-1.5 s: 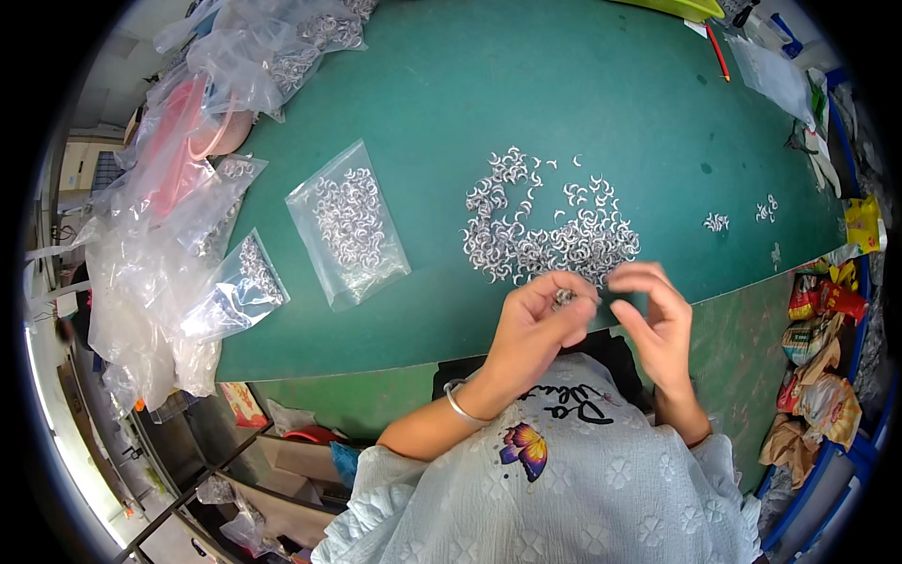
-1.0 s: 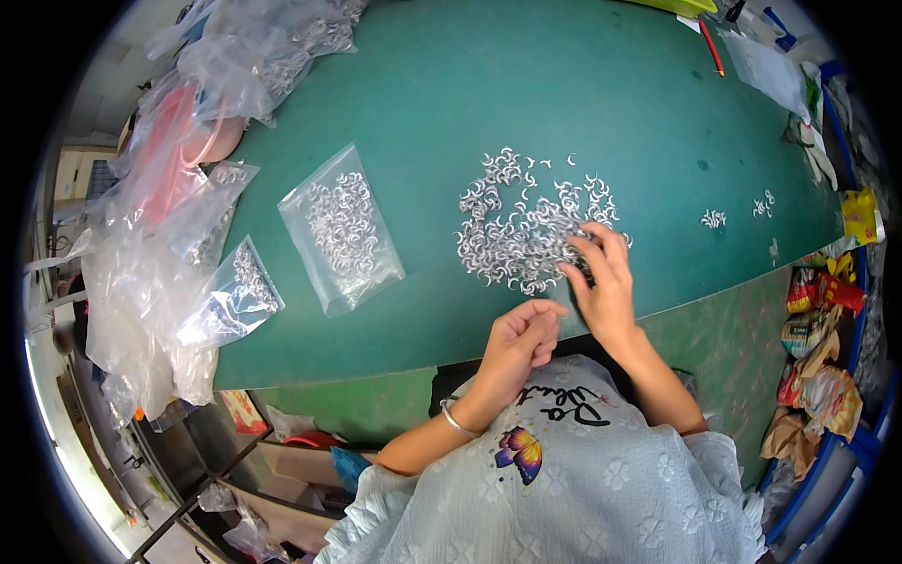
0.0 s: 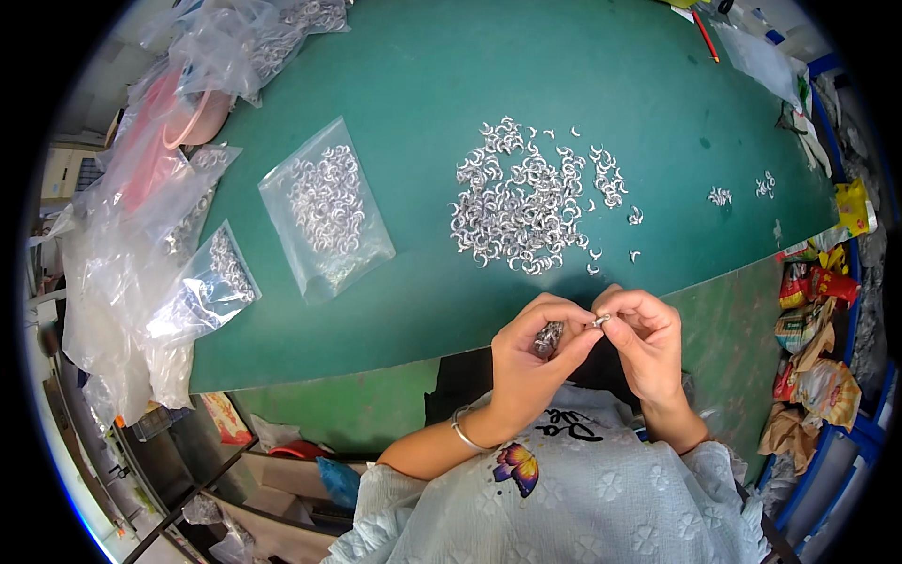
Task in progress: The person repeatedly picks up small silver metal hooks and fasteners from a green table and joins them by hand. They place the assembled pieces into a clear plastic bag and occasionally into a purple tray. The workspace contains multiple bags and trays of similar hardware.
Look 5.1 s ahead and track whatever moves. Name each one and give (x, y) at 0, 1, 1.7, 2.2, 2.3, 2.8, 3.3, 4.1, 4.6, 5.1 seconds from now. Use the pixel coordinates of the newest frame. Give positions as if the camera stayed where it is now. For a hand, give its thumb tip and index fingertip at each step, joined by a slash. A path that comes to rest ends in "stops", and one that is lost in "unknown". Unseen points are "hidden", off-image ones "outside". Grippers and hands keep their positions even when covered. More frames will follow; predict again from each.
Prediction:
handful of silver metal hooks: (547, 338) (542, 337) (540, 336) (538, 336) (539, 339) (537, 319) (536, 343) (550, 353) (549, 356) (547, 362)
small curved silver hook: hidden (593, 267) (605, 267) (585, 320) (587, 323) hidden hidden hidden hidden hidden
small curved silver hook: hidden hidden (597, 259) (597, 259) (597, 259) (597, 259) (592, 262) (611, 327) (607, 341) (609, 346)
left hand: (593, 334)/(589, 317) (546, 332)/(557, 324) (554, 314)/(573, 304) (585, 329)/(576, 310) (585, 332)/(576, 313) (560, 316)/(563, 311) (576, 330)/(577, 319) (590, 351)/(594, 344) (589, 353)/(598, 347) (589, 361)/(600, 349)
right hand: (605, 323)/(600, 311) (591, 274)/(596, 262) (604, 279)/(608, 259) (596, 319)/(587, 310) (598, 321)/(588, 313) (604, 292)/(606, 279) (598, 267)/(602, 261) (621, 326)/(620, 319) (620, 338)/(619, 330) (621, 345)/(623, 335)

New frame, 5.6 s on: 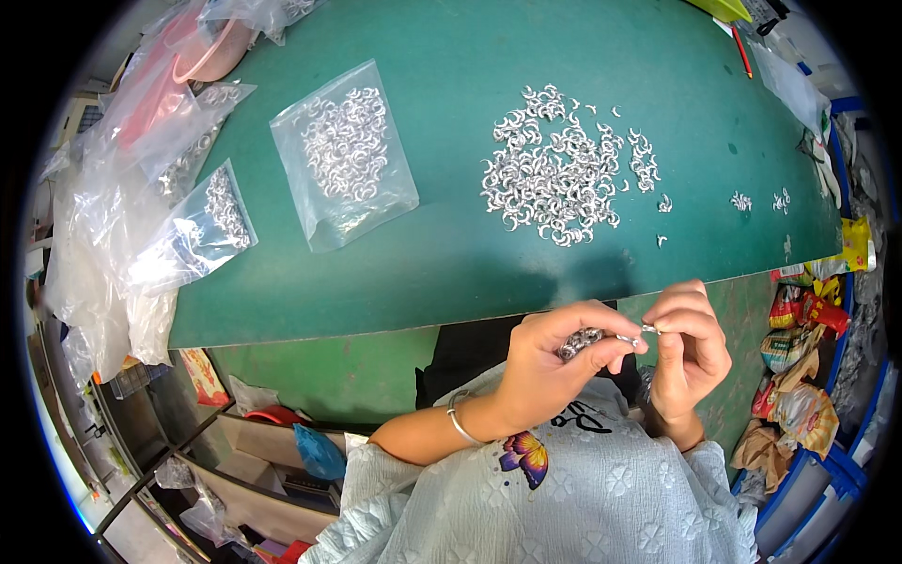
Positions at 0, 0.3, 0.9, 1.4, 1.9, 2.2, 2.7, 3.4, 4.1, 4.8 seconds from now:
handful of silver metal hooks: (578, 343) (578, 347) (578, 352) (578, 348) (575, 337) (572, 340) (571, 345) (575, 321) (555, 321) (557, 319)
small curved silver hook: (650, 329) (647, 337) (645, 346) (646, 350) (647, 328) (649, 331) (645, 336) (595, 299) hidden hidden
left hand: (627, 344)/(629, 334) (623, 343)/(619, 330) (625, 345)/(623, 324) (625, 351)/(626, 320) (621, 339)/(626, 323) (620, 340)/(625, 328) (619, 344)/(622, 333) (579, 287)/(601, 286) (568, 294)/(586, 282) (567, 288)/(585, 279)
right hand: (660, 328)/(657, 319) (655, 336)/(654, 325) (655, 338)/(654, 336) (652, 342)/(654, 347) (661, 335)/(653, 325) (659, 330)/(650, 323) (656, 334)/(647, 326) (606, 309)/(611, 300) (605, 223)/(608, 211) (634, 226)/(636, 218)

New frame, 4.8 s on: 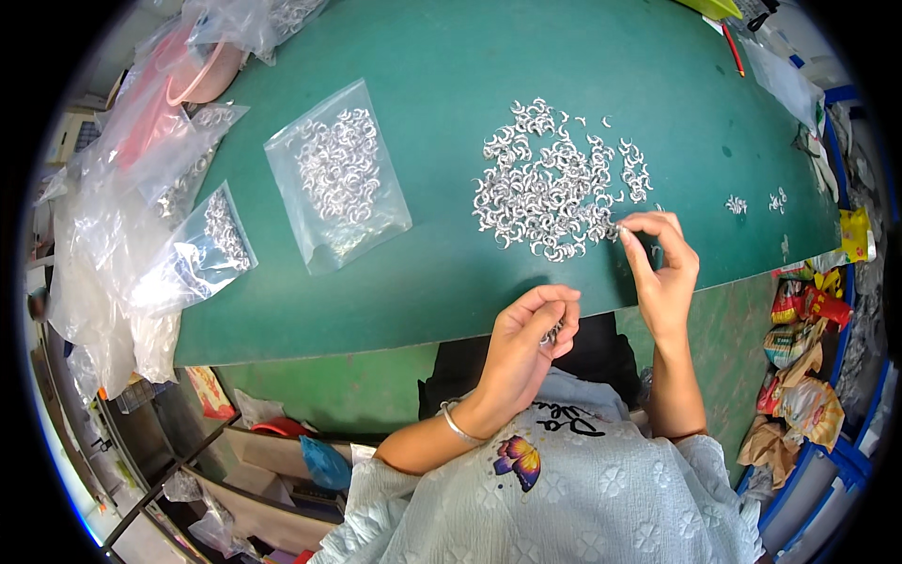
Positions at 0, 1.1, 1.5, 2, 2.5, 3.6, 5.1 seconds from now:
handful of silver metal hooks: (551, 334) (545, 316) (546, 318) (552, 317) (565, 315) (550, 290) (547, 304)
small curved silver hook: (617, 228) (598, 299) (601, 302) hidden hidden hidden hidden
small curved silver hook: hidden hidden hidden hidden (586, 217) (597, 272) (619, 283)
left hand: (560, 303)/(578, 294) (586, 309)/(586, 297) (589, 312)/(587, 299) (560, 292)/(565, 297) (566, 288)/(585, 277) (579, 275)/(591, 264) (582, 299)/(587, 284)
right hand: (627, 238)/(629, 230) (603, 300)/(600, 292) (603, 304)/(603, 295) (590, 226)/(592, 203) (593, 225)/(594, 214) (604, 280)/(597, 270) (624, 286)/(633, 279)

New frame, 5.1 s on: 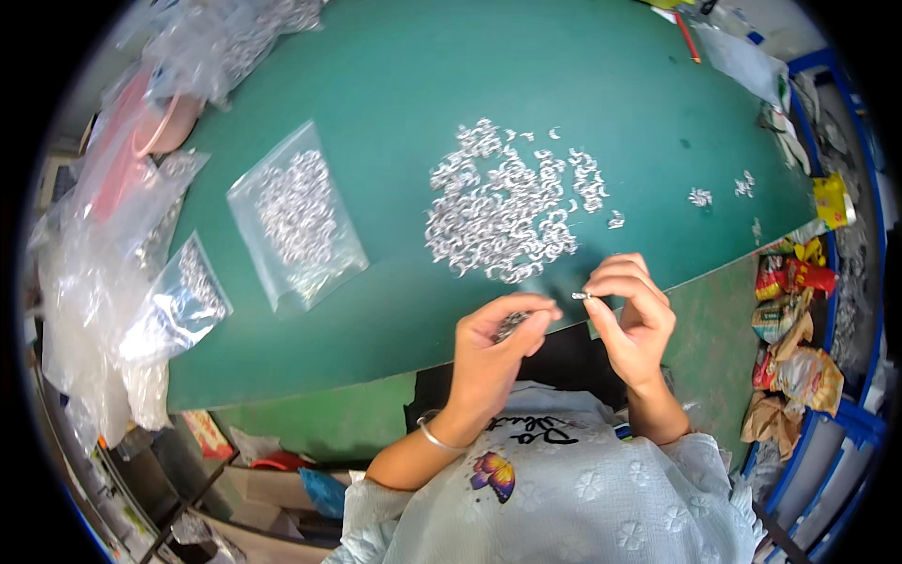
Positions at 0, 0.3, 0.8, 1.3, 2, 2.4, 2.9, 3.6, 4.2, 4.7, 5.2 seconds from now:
handful of silver metal hooks: (509, 326) (500, 320) hidden hidden hidden hidden hidden (507, 331) (506, 349) (508, 338) (525, 335)
small curved silver hook: (579, 296) (687, 223) hidden hidden hidden hidden hidden hidden hidden hidden hidden
small curved silver hook: hidden hidden hidden hidden hidden (578, 161) (582, 191) (548, 307) (555, 319) hidden hidden
left hand: (543, 317)/(547, 301) (527, 311)/(534, 297) (528, 304)/(538, 292) (536, 309)/(551, 300) (521, 312)/(534, 301) (514, 311)/(530, 300) (519, 310)/(535, 301) (544, 314)/(544, 301) (549, 332)/(543, 316) (546, 326)/(541, 321) (522, 305)/(531, 318)
right hand: (586, 298)/(593, 291) (692, 230)/(693, 229) (713, 200)/(720, 192) (536, 260)/(536, 217) (538, 231)/(541, 175) (590, 200)/(590, 178) (589, 197)/(590, 192) (556, 311)/(554, 301) (565, 319)/(569, 310) (595, 284)/(596, 275) (627, 232)/(629, 224)

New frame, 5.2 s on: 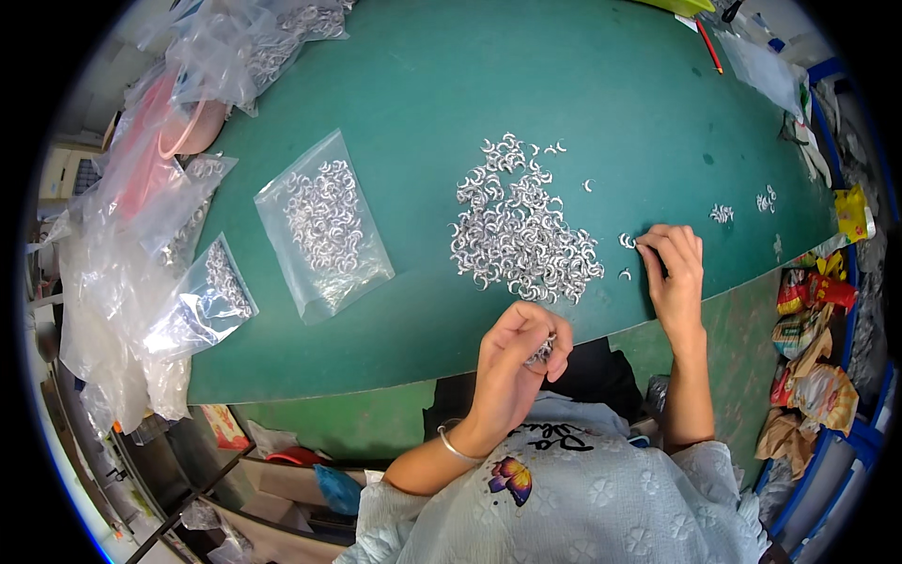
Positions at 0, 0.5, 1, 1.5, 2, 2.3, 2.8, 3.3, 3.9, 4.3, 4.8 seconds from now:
handful of silver metal hooks: (541, 350) (550, 355) (531, 314) (482, 319) (484, 336) (512, 336) (509, 345) (507, 341) (490, 314) (457, 326) hidden
small curved silver hook: hidden hidden hidden hidden (568, 286) (557, 307) (560, 322) (556, 318) hidden hidden hidden
left hand: (539, 321)/(547, 334) (552, 316)/(573, 313) (550, 296)/(565, 280) (474, 287)/(488, 273) (518, 322)/(520, 303) (552, 326)/(544, 304) (554, 333)/(545, 315) (549, 327)/(543, 316) (514, 299)/(517, 289) (478, 300)/(483, 289) (517, 339)/(508, 338)
right hand: (646, 248)/(648, 240) (587, 194)/(593, 182) (577, 272)/(576, 263) (558, 276)/(559, 253) (574, 277)/(561, 276) (567, 304)/(557, 289) (565, 324)/(564, 313) (561, 326)/(564, 314) outside (529, 264)/(519, 235) (561, 251)/(561, 244)

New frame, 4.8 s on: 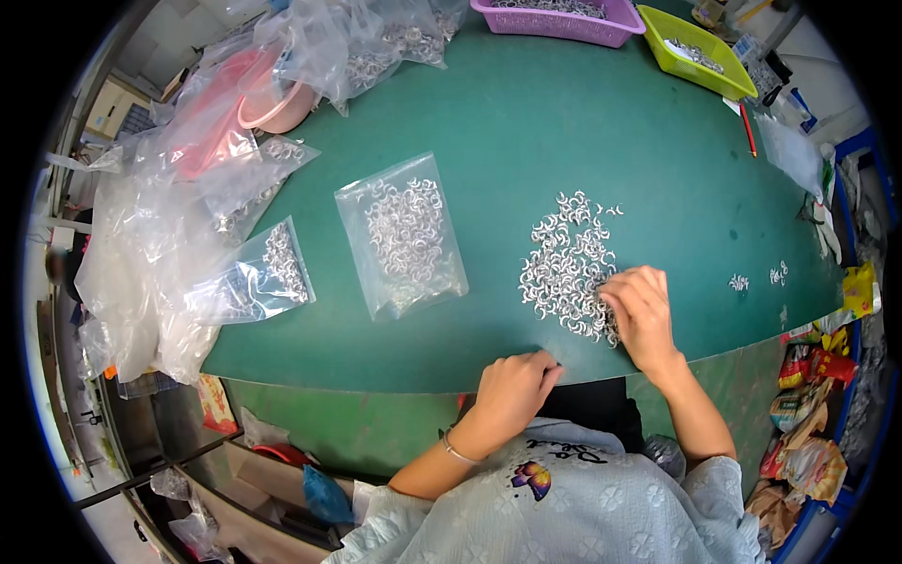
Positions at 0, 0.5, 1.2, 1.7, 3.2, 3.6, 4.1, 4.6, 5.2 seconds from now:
handful of silver metal hooks: hidden hidden hidden hidden (536, 360) (536, 367) (551, 357) (557, 343) (551, 343)
pile of silver metal hooks: (569, 274) (568, 271) (564, 293) stops
small curved silver hook: hidden hidden (570, 212) (570, 212) (579, 333) (586, 340) (586, 340) hidden hidden
left hand: (555, 369)/(547, 367) (560, 333)/(562, 322) (563, 342)/(568, 330) (569, 344)/(571, 331) (579, 346)/(573, 328) (576, 350)/(575, 338) (584, 348)/(582, 342) (569, 341)/(575, 338) (570, 340)/(578, 334)
right hand: (607, 298)/(609, 292) (576, 267)/(583, 247) (589, 306)/(590, 293) (584, 230)/(592, 226) (593, 339)/(583, 322) (593, 347)/(589, 334) (593, 346)/(592, 346) (597, 243)/(597, 229) (600, 240)/(602, 237)

